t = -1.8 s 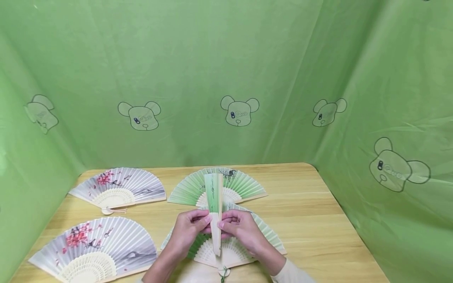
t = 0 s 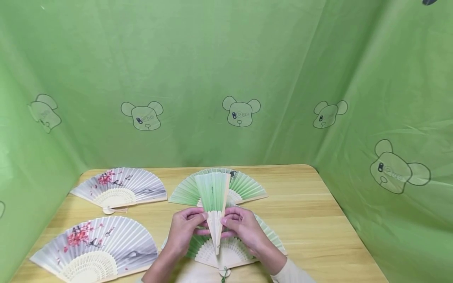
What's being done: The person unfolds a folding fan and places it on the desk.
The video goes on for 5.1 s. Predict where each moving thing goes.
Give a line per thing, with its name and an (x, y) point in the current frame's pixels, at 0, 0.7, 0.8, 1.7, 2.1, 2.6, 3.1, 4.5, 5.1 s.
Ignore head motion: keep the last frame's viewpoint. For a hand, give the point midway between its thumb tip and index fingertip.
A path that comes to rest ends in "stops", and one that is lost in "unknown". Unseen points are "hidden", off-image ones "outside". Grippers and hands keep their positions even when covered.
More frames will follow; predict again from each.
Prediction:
green folding fan with bamboo ribs: (214, 209) (215, 207) (215, 207) (215, 204) (215, 202) (214, 202) (215, 202) (216, 200) (216, 198)
left hand: (219, 212) (217, 211) (217, 210) (214, 209) (213, 209) (213, 209) (212, 210) stops
right hand: (231, 216) (234, 214) (234, 214) (237, 211) (237, 210) (238, 210) (239, 210) (243, 208) (244, 208)

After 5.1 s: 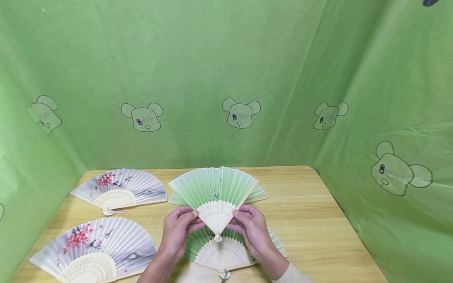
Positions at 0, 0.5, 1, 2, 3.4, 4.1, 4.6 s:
green folding fan with bamboo ribs: (216, 200) (215, 198) (215, 196) (215, 193) stops
left hand: (208, 211) (206, 209) (205, 209) (204, 208) (199, 204) (194, 202) (188, 203)
right hand: (244, 209) (246, 209) (247, 209) (249, 208) (251, 204) (257, 202) (261, 203)

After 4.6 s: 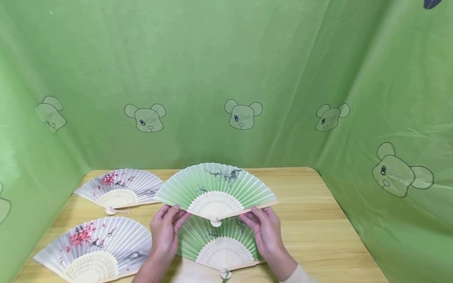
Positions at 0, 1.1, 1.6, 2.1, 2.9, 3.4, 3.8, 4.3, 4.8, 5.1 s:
green folding fan with bamboo ribs: (215, 191) (215, 187) (225, 185) (240, 186) (260, 185) (273, 189) (284, 191) (292, 197) (296, 200) (299, 202)
left hand: (190, 202) (184, 202) (188, 198) (203, 193) (220, 186) (234, 186) (246, 183) (256, 185) (259, 185) (261, 186)
right hand: (263, 204) (271, 207) (282, 207) (300, 209) (326, 214) (337, 221) (347, 236) (355, 248) (359, 255) (362, 256)

